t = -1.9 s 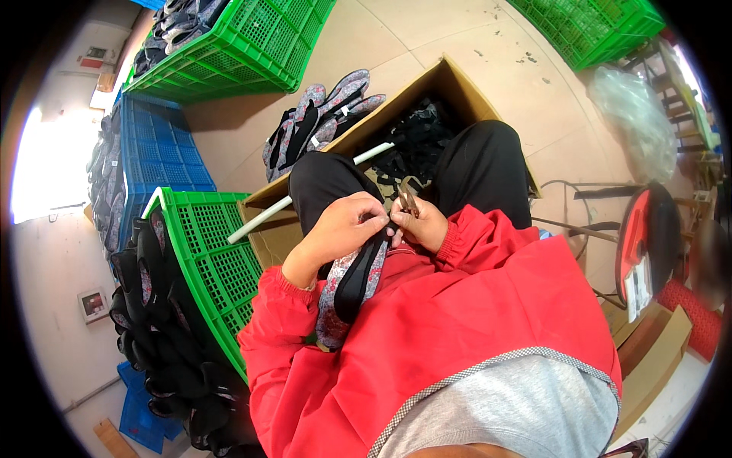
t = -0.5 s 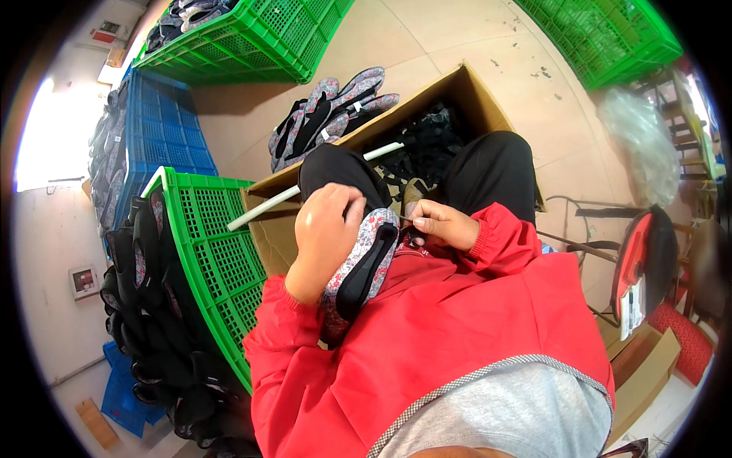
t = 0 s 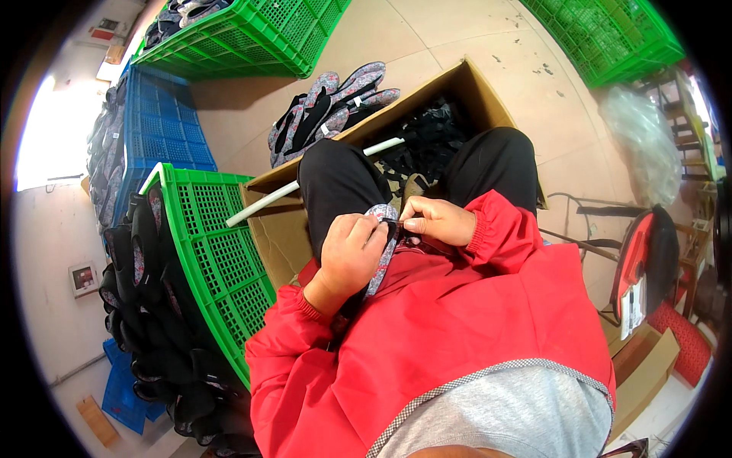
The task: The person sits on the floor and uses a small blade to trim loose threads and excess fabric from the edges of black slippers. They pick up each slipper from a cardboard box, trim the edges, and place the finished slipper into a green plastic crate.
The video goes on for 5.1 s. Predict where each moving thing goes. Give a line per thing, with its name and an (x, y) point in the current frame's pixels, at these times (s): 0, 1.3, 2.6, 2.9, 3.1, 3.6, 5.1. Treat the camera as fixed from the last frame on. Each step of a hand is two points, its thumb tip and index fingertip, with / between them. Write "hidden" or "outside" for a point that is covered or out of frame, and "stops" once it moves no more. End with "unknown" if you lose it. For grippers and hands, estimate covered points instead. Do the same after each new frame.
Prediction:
small metal thread snips: (400, 222) (394, 221) (394, 217) (394, 217) (394, 217) (401, 192) (397, 203)
left hand: (382, 235)/(384, 227) (384, 244)/(387, 232) (384, 243)/(387, 230) (384, 240)/(385, 233) (384, 240)/(385, 233) (370, 231)/(371, 223) (356, 229)/(347, 210)
right hand: (405, 221)/(407, 228) (400, 227)/(403, 218) (399, 224)/(404, 215) (400, 224)/(404, 215) (399, 224)/(404, 215) (404, 199)/(407, 201) (380, 220)/(389, 199)

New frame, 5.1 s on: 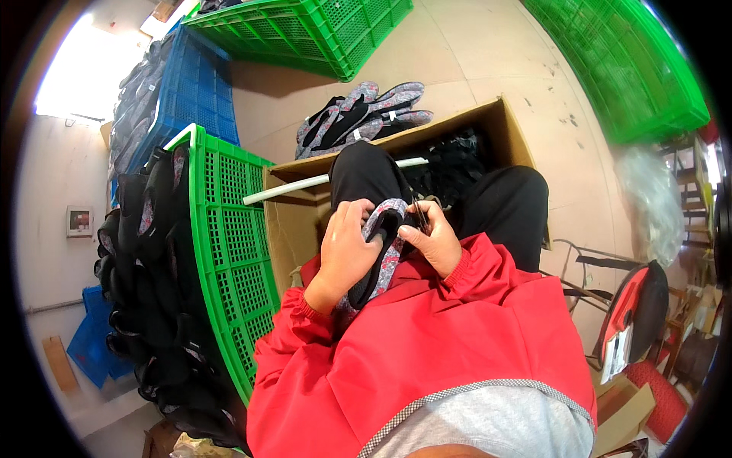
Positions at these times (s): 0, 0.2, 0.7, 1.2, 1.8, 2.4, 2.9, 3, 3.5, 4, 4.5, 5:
black slipper with floral lining: (375, 256) (371, 260) (400, 222) (397, 246) (394, 256) (387, 233) (388, 237) (387, 237) (387, 233) (384, 234) stops
small metal thread snips: (419, 214) (407, 216) (428, 162) (427, 186) (412, 192) (429, 198) (427, 219) (425, 218) (425, 234) (424, 230) (389, 192) (383, 189)
left hand: (376, 230)/(371, 211) (368, 224)/(367, 209) (382, 196)/(371, 156) (375, 216)/(381, 184) (373, 232)/(390, 231) (371, 229)/(365, 194) (374, 209)/(364, 193) (376, 213)/(364, 190) (360, 225)/(349, 209) (361, 196)/(356, 192) (364, 182)/(357, 182) (367, 175)/(361, 176)
right hand: (400, 227)/(411, 210) (387, 230)/(407, 202) (415, 169)/(411, 150) (421, 199)/(404, 188) (403, 221)/(394, 204) (407, 213)/(405, 203) (410, 243)/(413, 225) (412, 244)/(415, 229) (409, 242)/(418, 233) (410, 238)/(416, 226) (393, 203)/(398, 190) (388, 197)/(393, 189)

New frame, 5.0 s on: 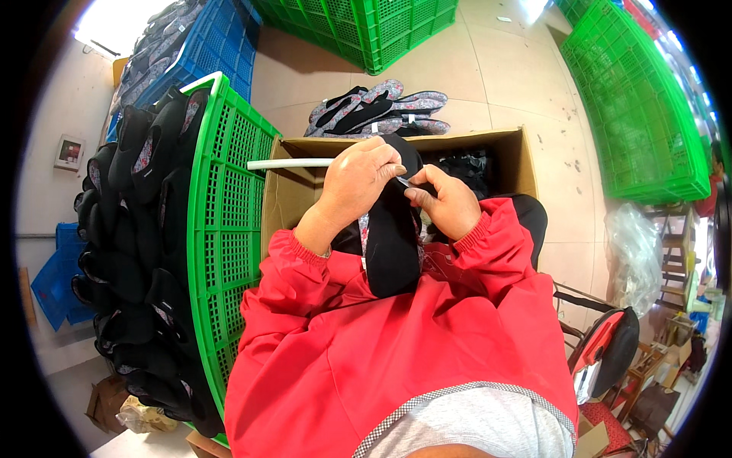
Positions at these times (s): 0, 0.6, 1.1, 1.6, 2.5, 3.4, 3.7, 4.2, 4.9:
black slipper with floral lining: (391, 229) (390, 227) (390, 227) (390, 227) (390, 227) (390, 227) (393, 227) (380, 205) (429, 162)
small metal thread snips: (407, 184) (438, 194) (438, 220) (437, 228) (385, 266) (409, 268) (435, 250) (434, 219) hidden
left hand: (400, 166)/(392, 166) (329, 165)/(326, 164) (366, 251)/(359, 249) (350, 253)/(344, 238) (356, 257)/(352, 251) (308, 230)/(308, 214) (355, 239)/(358, 233) (367, 208)/(368, 200) (432, 159)/(431, 154)
right hand: (411, 193)/(416, 187) (436, 202)/(436, 189) (435, 229)/(438, 214) (422, 239)/(430, 223) (391, 276)/(391, 258) (404, 281)/(404, 261) (414, 262)/(428, 243) (409, 227)/(413, 218) (465, 203)/(475, 184)

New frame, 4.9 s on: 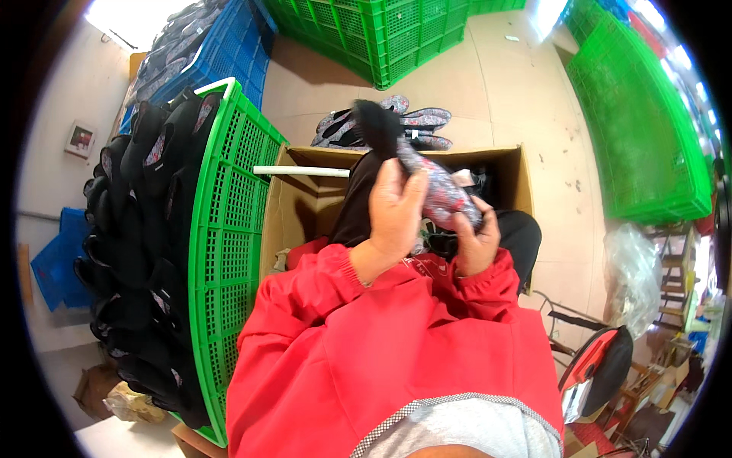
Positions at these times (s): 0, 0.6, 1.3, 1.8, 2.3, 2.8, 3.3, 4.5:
black slipper with floral lining: (421, 174) (432, 238) (391, 221) (386, 222) (381, 217) (381, 221) (396, 227) (377, 214)
small metal thread snips: hidden hidden hidden hidden hidden (400, 215) hidden (433, 217)
left hand: (423, 171)/(423, 167) (426, 224)/(423, 228) (374, 210)/(370, 208) (381, 248)/(369, 241) (355, 224)/(357, 217) (371, 233)/(370, 211) (377, 229)/(382, 206) (320, 170)/(323, 150)
right hand: (456, 215)/(466, 198) (441, 249)/(449, 236) (384, 211)/(393, 207) (382, 203)/(388, 202) (376, 212)/(386, 209) (383, 225)/(385, 219) (407, 225)/(422, 213) (404, 233)/(406, 218)

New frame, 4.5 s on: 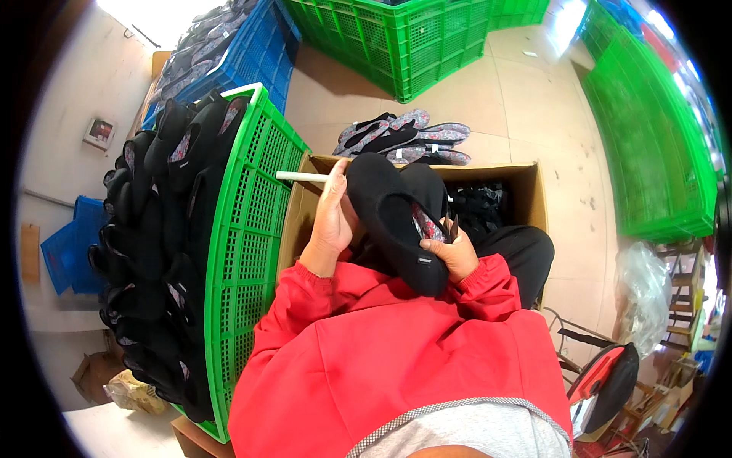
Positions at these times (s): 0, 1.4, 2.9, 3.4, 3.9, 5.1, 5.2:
black slipper with floral lining: (398, 223) (411, 226) (155, 198) (159, 204) hidden hidden hidden
small metal thread snips: (451, 229) (519, 201) (503, 220) (500, 219) (497, 227) (480, 231) (481, 229)
left hand: (345, 178)/(348, 159) (341, 215)/(339, 206) (151, 177)/(144, 169) (149, 182)/(148, 182) (246, 151)/(253, 148) (372, 141)/(377, 127) (371, 148)/(374, 128)
right hand: (422, 244)/(425, 229) (504, 196)/(503, 185) (492, 218)/(494, 207) (486, 216)/(488, 207) (481, 229)/(481, 219) (467, 232)/(461, 225) (469, 228)/(461, 222)

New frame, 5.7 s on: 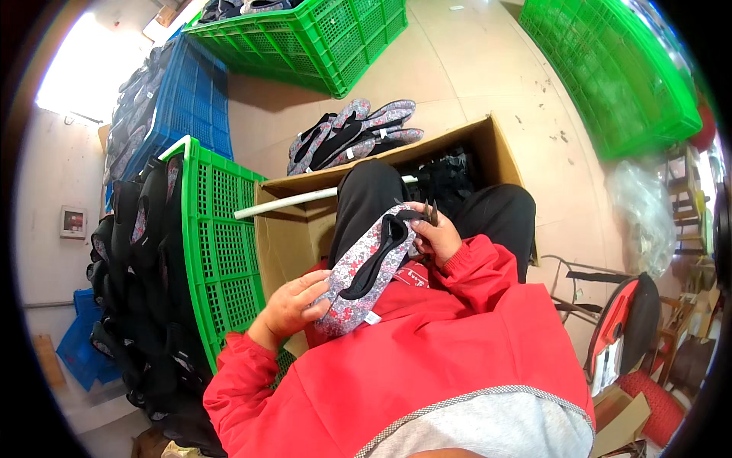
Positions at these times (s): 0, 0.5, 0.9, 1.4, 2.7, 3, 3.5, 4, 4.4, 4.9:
small metal thread snips: (432, 214) (415, 242) (437, 231) (454, 204) (416, 236) (414, 241) (432, 217) (442, 227) (460, 211) (424, 248)
black slipper with floral lining: (366, 270) (353, 292) (369, 283) (371, 277) (368, 287) (368, 287) (379, 286) (375, 274) stops
left hand: (322, 301)/(325, 299) (375, 246)/(377, 244) (385, 243)/(385, 243) (388, 244)/(385, 247) (392, 246)/(390, 246) (389, 247)/(387, 248) (397, 252)/(393, 254) (382, 243)/(381, 251) (389, 239)/(389, 242) (399, 222)/(402, 226)
right hand: (413, 221)/(404, 206) (395, 256)/(391, 238) (416, 238)/(413, 231) (437, 208)/(427, 201) (400, 244)/(395, 227) (399, 248)/(395, 235) (413, 227)/(412, 227) (432, 240)/(431, 228) (456, 219)/(439, 224) (419, 249)/(423, 250)

